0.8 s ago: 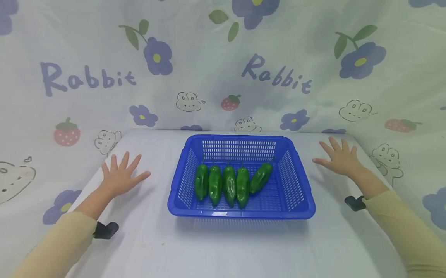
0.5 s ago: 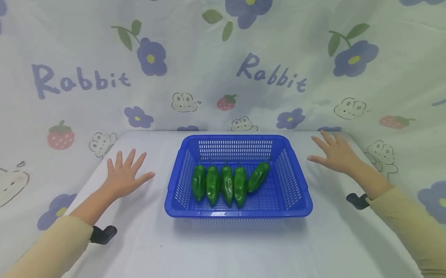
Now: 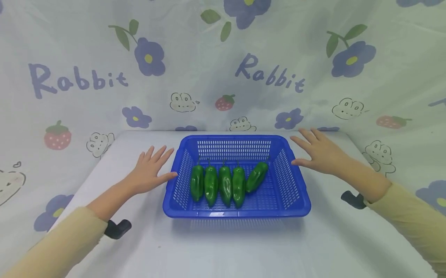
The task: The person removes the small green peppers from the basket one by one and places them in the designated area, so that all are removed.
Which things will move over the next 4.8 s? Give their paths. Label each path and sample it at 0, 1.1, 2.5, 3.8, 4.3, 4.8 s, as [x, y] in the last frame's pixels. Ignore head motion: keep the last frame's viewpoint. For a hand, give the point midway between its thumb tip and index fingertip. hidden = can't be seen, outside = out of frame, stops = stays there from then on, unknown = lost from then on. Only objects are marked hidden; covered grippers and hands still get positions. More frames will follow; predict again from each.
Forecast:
small green pepper: [256, 177] [256, 177] [252, 179] [248, 161] [256, 148] [277, 136]
right hand: [287, 150] [243, 157] [244, 166] [237, 146] [250, 134] [274, 120]

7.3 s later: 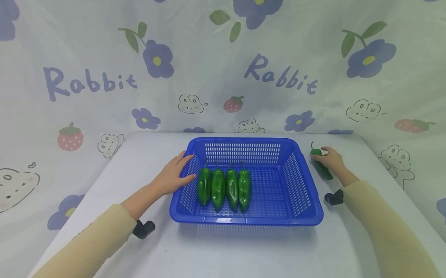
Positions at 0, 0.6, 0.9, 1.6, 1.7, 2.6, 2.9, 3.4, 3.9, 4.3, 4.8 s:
right hand: [313, 153] [316, 149] [317, 142] [299, 129] [294, 130] [245, 148] [238, 160] [236, 173] [235, 178] [233, 179] [233, 175]

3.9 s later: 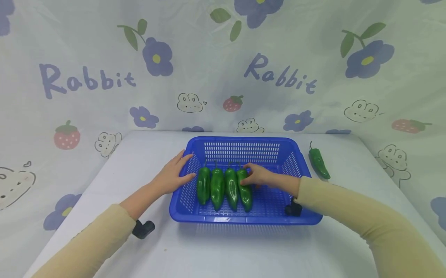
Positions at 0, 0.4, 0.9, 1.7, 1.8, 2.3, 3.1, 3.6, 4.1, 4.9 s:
small green pepper: [245, 190] [244, 191] [244, 188] [248, 170] [250, 167] [267, 156] [307, 146] [324, 144] [332, 147] [336, 157]
right hand: [235, 177] [232, 179] [232, 175] [237, 156] [239, 153] [258, 142] [302, 130] [319, 129] [328, 133] [331, 144]

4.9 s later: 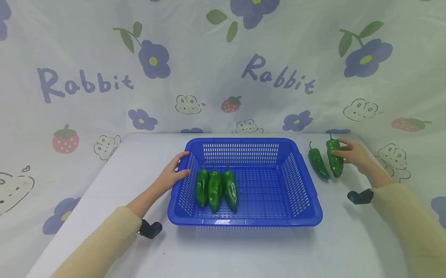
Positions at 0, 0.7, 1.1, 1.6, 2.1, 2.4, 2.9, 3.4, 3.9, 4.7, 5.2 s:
small green pepper: [335, 158] [330, 163] [326, 163] stops
right hand: [330, 144] [324, 152] [321, 152] [321, 153] [326, 145] [324, 135] [306, 127] [278, 129] [246, 146] [223, 171] [219, 176]

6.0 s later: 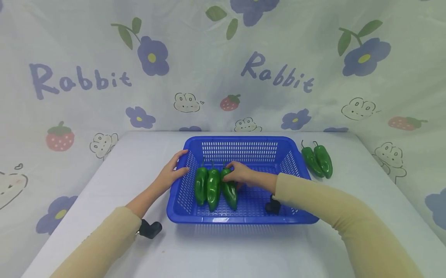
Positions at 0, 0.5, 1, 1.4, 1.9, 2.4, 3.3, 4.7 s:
small green pepper: [229, 188] [234, 181] [244, 170] [260, 158] [289, 144] [320, 135] [342, 147] [335, 163]
right hand: [217, 176] [222, 168] [233, 154] [251, 141] [282, 127] [313, 116] [336, 131] [330, 150]

